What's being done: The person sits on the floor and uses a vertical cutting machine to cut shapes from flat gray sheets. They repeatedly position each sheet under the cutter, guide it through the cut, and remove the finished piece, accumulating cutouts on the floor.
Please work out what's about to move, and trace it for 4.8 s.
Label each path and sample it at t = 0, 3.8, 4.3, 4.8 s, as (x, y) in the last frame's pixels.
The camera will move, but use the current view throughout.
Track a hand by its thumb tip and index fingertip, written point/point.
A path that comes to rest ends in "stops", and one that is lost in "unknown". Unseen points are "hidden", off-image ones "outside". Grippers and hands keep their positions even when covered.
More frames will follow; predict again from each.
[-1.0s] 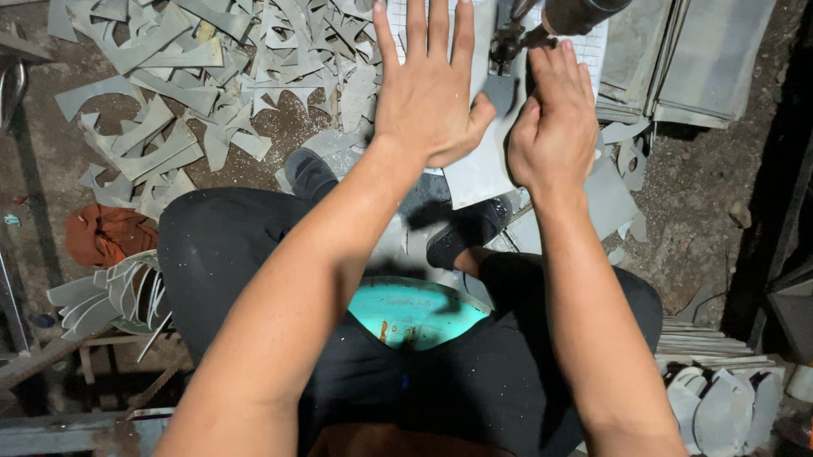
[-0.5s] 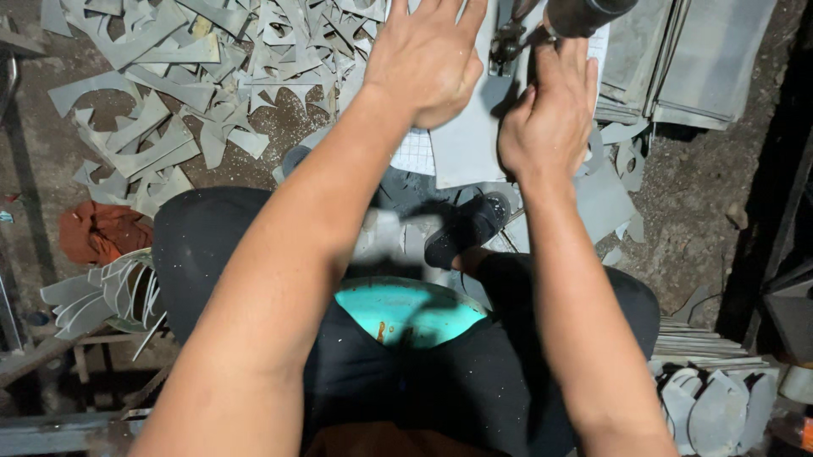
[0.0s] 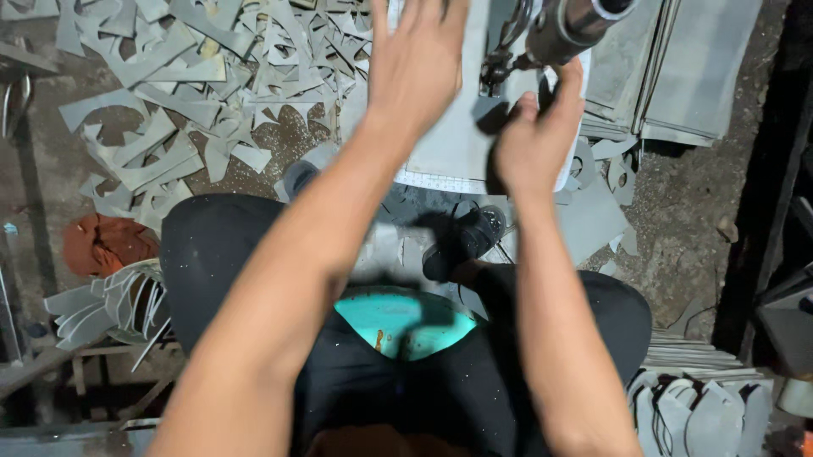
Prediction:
small shaped gray sheet piece: (464, 108) (536, 98) (555, 107) (560, 112)
right hand: (522, 104)/(548, 56) (524, 129)/(557, 45) (489, 132)/(561, 78) (491, 119)/(545, 75)

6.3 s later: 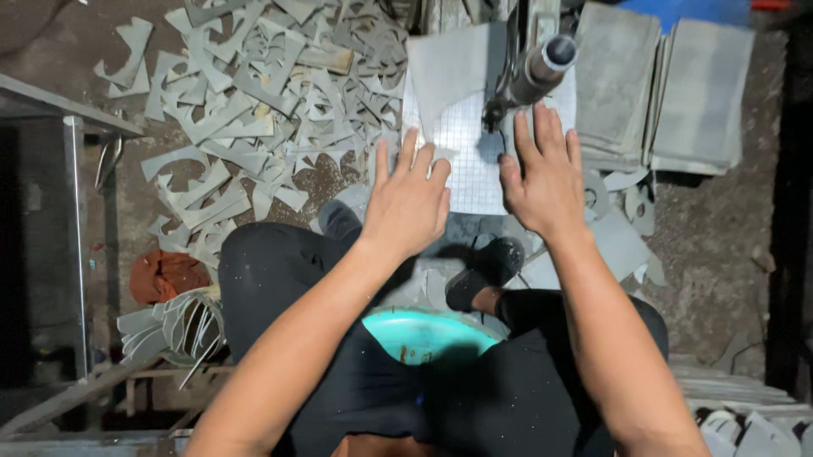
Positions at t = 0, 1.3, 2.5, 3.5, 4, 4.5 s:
small shaped gray sheet piece: (451, 74) (460, 135) (456, 121) (442, 113) (429, 104) (428, 91)
left hand: (442, 195)/(438, 168) (491, 191)/(454, 106) (497, 165)/(462, 72) (479, 141)/(467, 79) (478, 125)/(459, 68) (475, 109)/(452, 55)
right hand: (509, 161)/(526, 113) (509, 191)/(523, 184) (518, 168)/(538, 160) (542, 110)/(547, 98) unknown

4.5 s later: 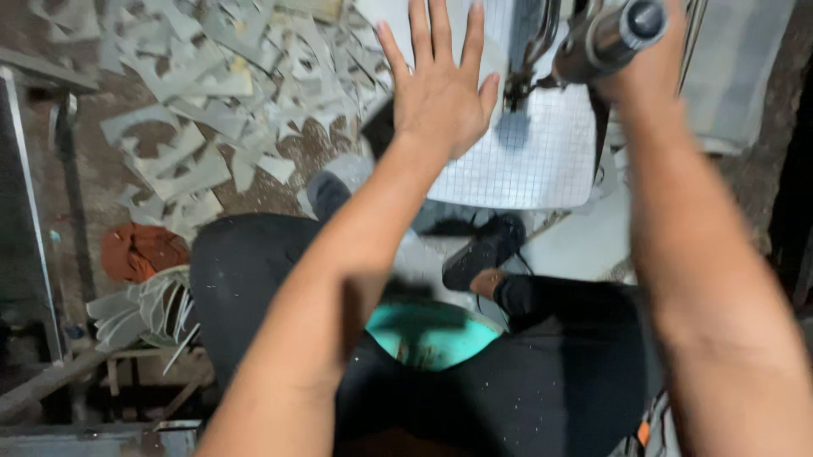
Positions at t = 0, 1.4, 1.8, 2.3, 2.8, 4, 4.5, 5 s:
small shaped gray sheet piece: (438, 51) (485, 166) (488, 164) (494, 150) (495, 138) (486, 110) stops
left hand: (493, 76)/(470, 4) (453, 222)/(463, 156) (462, 211)/(471, 150) (475, 199)/(478, 132) (481, 182)/(482, 114) (501, 145)/(478, 80) (499, 141)/(474, 79) (456, 189)/(460, 102)

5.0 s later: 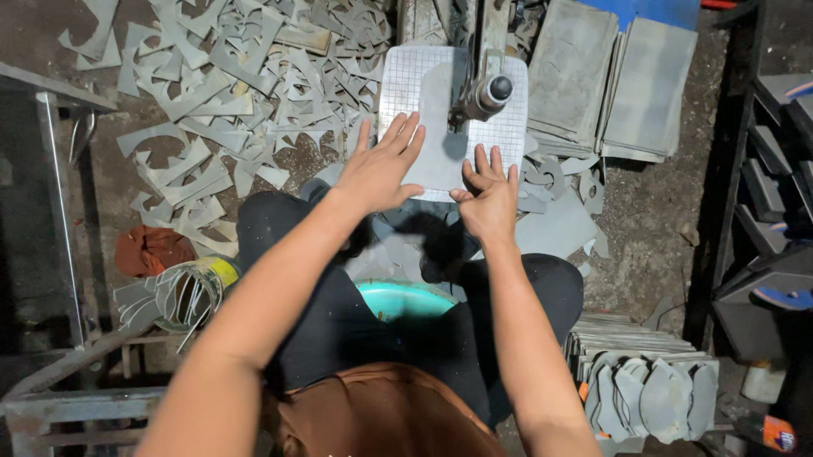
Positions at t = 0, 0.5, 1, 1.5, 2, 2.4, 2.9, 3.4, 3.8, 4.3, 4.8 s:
small shaped gray sheet piece: (440, 129) (434, 128) (433, 119) (428, 104) (427, 94) (425, 85) (415, 91) (418, 100) (420, 97) (415, 95) (412, 114)
left hand: (420, 192)/(421, 125) (426, 191)/(423, 127) (436, 189)/(429, 126) (448, 179)/(428, 119) (454, 168)/(426, 109) (457, 158)/(424, 102) (428, 157)/(422, 110) (416, 140)/(420, 103) (416, 143)/(456, 89) (420, 140)/(443, 79) (424, 146)/(418, 81)
right hand: (452, 194)/(462, 164) (455, 191)/(461, 161) (452, 186)/(467, 154) (462, 175)/(475, 140) (469, 160)/(483, 137) (470, 147)/(479, 128) (486, 129)/(490, 107) (498, 105)/(501, 104) (496, 100)/(497, 92) (485, 138)/(495, 125) (453, 161)/(462, 156)

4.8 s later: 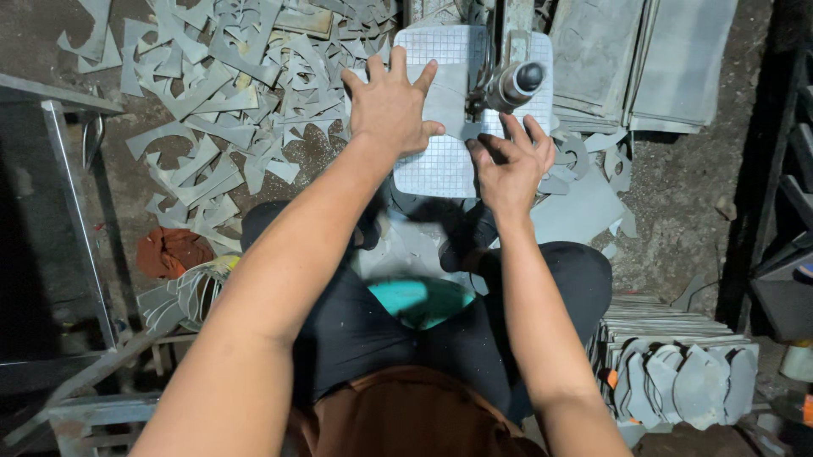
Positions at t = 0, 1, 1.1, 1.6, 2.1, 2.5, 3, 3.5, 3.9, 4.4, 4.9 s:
small shaped gray sheet piece: (426, 99) (425, 130) (425, 129) (427, 119) (429, 110) (429, 94) (437, 88) (429, 196) hidden hidden hidden
curved gray sheet offcut: hidden hidden hidden hidden hidden hidden (407, 83) (280, 66) hidden hidden hidden
large rectangular gray sheet: (574, 212) (574, 212) (574, 212) (574, 212) (574, 212) (574, 212) (574, 212) (574, 212) (574, 212) (600, 211) (730, 258)
left hand: (440, 133)/(430, 62) (450, 154)/(437, 108) (452, 153)/(437, 108) (452, 142)/(436, 98) (450, 137)/(435, 92) (452, 124)/(433, 76) (405, 112)/(392, 70) (271, 90)/(308, 98) (362, 213)/(352, 209) (343, 262)/(336, 246) (403, 252)/(399, 240)
right hand: (471, 148)/(481, 141) (492, 124)/(500, 108) (493, 122)/(504, 106) (497, 111)/(511, 98) (503, 100)/(508, 94) (504, 89)/(515, 92) (408, 147)/(427, 108) (415, 250)/(431, 214) (645, 266)/(629, 283) (571, 227)/(588, 238) (704, 281)/(708, 286)

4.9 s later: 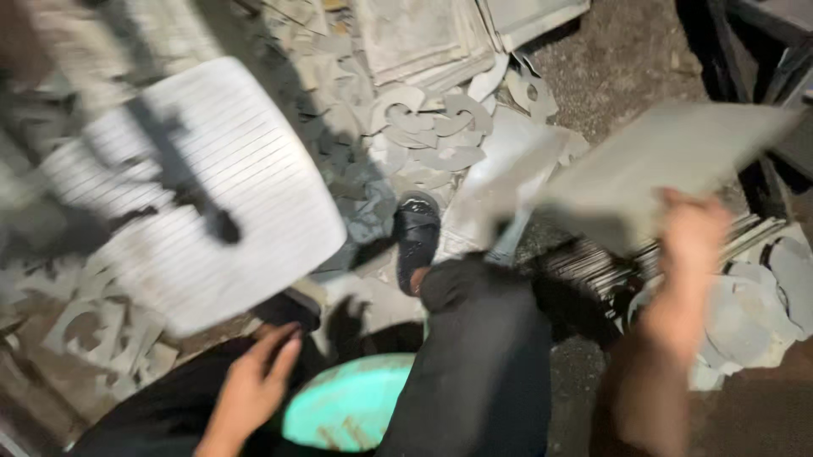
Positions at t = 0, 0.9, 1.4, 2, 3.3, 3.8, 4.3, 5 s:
large rectangular gray sheet: (661, 165) (222, 347) (209, 311) (135, 271) (68, 235) (62, 243) (64, 234) (63, 234)
left hand: (295, 348)/(293, 330) (230, 434)/(244, 395) (186, 389)/(184, 373) (76, 326)/(61, 314) (225, 280)/(185, 189) (234, 268)/(181, 188) (236, 256)/(174, 180) (229, 242)/(160, 166)
right hand: (662, 191)/(671, 191) (332, 294)/(296, 268) (325, 255)/(300, 224) (283, 266)/(315, 235) (244, 264)/(291, 243) (257, 248)/(298, 234) (261, 232)/(302, 218) (254, 218)/(299, 210)

